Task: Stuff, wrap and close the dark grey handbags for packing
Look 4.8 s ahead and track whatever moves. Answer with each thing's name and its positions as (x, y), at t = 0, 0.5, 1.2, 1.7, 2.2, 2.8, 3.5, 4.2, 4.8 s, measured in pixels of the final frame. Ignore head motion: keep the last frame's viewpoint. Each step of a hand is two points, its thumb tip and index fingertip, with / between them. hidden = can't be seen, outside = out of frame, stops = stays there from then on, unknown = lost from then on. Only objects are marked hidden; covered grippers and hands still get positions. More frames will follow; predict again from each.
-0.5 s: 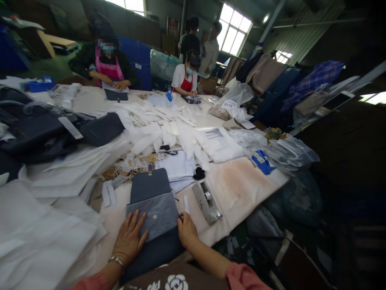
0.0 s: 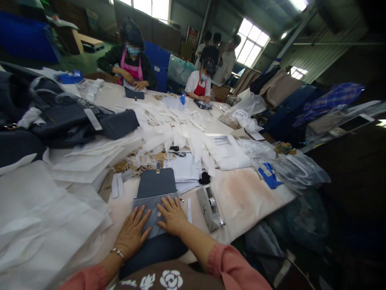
dark grey handbag with gold clasp: (154, 217) (154, 217) (152, 216) (153, 221) (154, 222) (157, 211) (153, 221) (153, 224) (152, 226)
translucent protective sheet: (154, 214) (155, 211) (152, 215) (152, 214) (147, 228) (150, 228) (153, 228) (159, 230) (160, 231)
left hand: (147, 228)/(149, 212) (148, 227)/(150, 212) (148, 182)/(142, 175) (159, 180)/(159, 175) (168, 201)/(167, 199) (155, 213)/(161, 209) (160, 214)/(162, 211) (157, 221)/(164, 215) (158, 223)/(165, 217)
right hand: (156, 224)/(157, 205) (156, 227)/(155, 212) (158, 225)/(156, 215) (159, 225)/(156, 214) (159, 226)/(156, 216) (160, 226)/(159, 215) (165, 228)/(163, 222) (168, 231)/(167, 225) (168, 232)/(166, 225)

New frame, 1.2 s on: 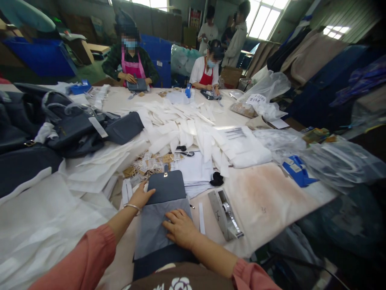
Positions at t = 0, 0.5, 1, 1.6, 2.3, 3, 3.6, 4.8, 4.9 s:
dark grey handbag with gold clasp: (163, 222) (164, 228) (165, 229) (168, 216) (164, 228) (164, 231) (163, 232) (169, 227) (169, 227)
translucent protective sheet: (159, 226) (160, 225) (156, 240) (158, 241) (161, 241) (168, 242) (169, 243) (170, 237) (171, 236)
left hand: (155, 189)/(149, 181) (164, 189)/(164, 181) (174, 212)/(174, 209) (164, 224)/(170, 218) (168, 226)/(171, 221) (165, 232)/(174, 224) (167, 235)/(174, 226) (162, 236)/(173, 226) (163, 236)/(174, 226)
right hand: (167, 237)/(164, 225) (168, 237)/(164, 225) (168, 238)/(165, 227) (169, 237)/(167, 226) (174, 241)/(172, 233) (178, 244)/(176, 237) (178, 244)/(176, 236) (175, 247)/(179, 220) (176, 246)/(179, 220)

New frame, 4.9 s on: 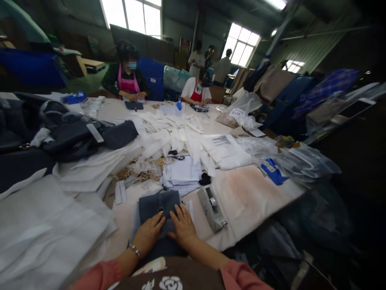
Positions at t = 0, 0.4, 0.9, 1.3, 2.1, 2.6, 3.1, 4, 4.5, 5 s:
dark grey handbag with gold clasp: (160, 226) (159, 227) (161, 226) (160, 227) (159, 230) (158, 233) (157, 233) (158, 235) (159, 238) (169, 229)
translucent protective sheet: (163, 229) (163, 231) (164, 229) (164, 230) (157, 233) (155, 233) (154, 233) (155, 232) (149, 239) (174, 227)
left hand: (156, 230)/(166, 221) (155, 231)/(163, 223) (159, 229)/(166, 221) (159, 229)/(166, 221) (146, 231)/(147, 223) (139, 229)/(138, 227) unknown
right hand: (168, 236)/(171, 213) (168, 236)/(171, 212) (169, 234)/(171, 212) (168, 235)/(170, 213) (172, 244)/(173, 218) (170, 241)/(171, 220) (177, 208)/(179, 204) (181, 218)/(185, 213) (160, 246)/(154, 229) (161, 232)/(166, 215)

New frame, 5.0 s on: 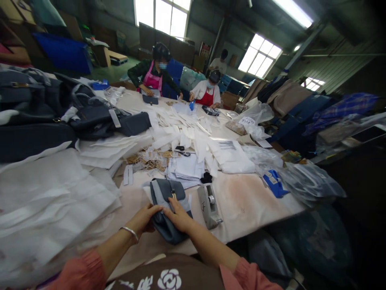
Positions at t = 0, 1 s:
dark grey handbag with gold clasp: (171, 209) (165, 222)
left hand: (162, 205)/(158, 210) (184, 216)/(181, 207)
right hand: (164, 210)/(169, 198) (189, 216)/(170, 218)

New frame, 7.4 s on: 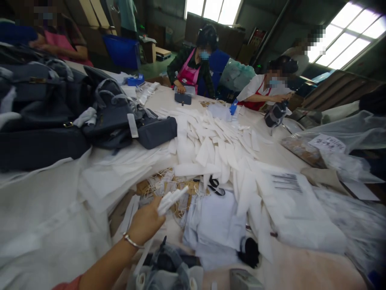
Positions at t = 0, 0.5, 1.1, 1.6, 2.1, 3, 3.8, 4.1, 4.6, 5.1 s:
dark grey handbag with gold clasp: (171, 272) (171, 272) outside outside outside outside outside outside outside (173, 277)
bunch of white wrapping strips: (171, 199) (134, 203) (137, 204) stops
single white wrapping strip: hidden hidden (135, 235) (128, 239) (135, 227) (120, 256) (124, 274) (136, 226) stops
left hand: (160, 217)/(162, 205) (130, 211)/(124, 196) (121, 266)/(121, 259) (113, 273)/(113, 271) (121, 258)/(123, 250) outside/(97, 289) outside (110, 262)/(112, 237) outside outside

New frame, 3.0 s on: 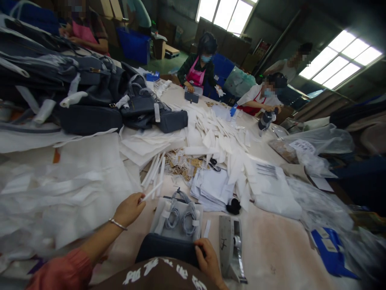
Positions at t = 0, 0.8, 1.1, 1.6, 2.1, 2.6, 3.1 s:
dark grey handbag with gold clasp: (174, 237) (172, 235) (173, 232) (175, 230) (178, 223) (174, 222) (174, 221)
single white wrapping strip: (152, 192) (155, 201) (159, 179) stops
left hand: (144, 202)/(145, 200) (150, 212)/(154, 208) (153, 185)/(151, 176) (157, 250)/(158, 251) (154, 253)/(156, 250) (150, 248)/(152, 235) (151, 246)/(152, 235)
right hand: (199, 249)/(195, 247) (193, 249)/(191, 245) (193, 249)/(192, 246) (194, 251)/(191, 247) (186, 264)/(178, 248) (185, 268)/(179, 248) (185, 268)/(178, 249)

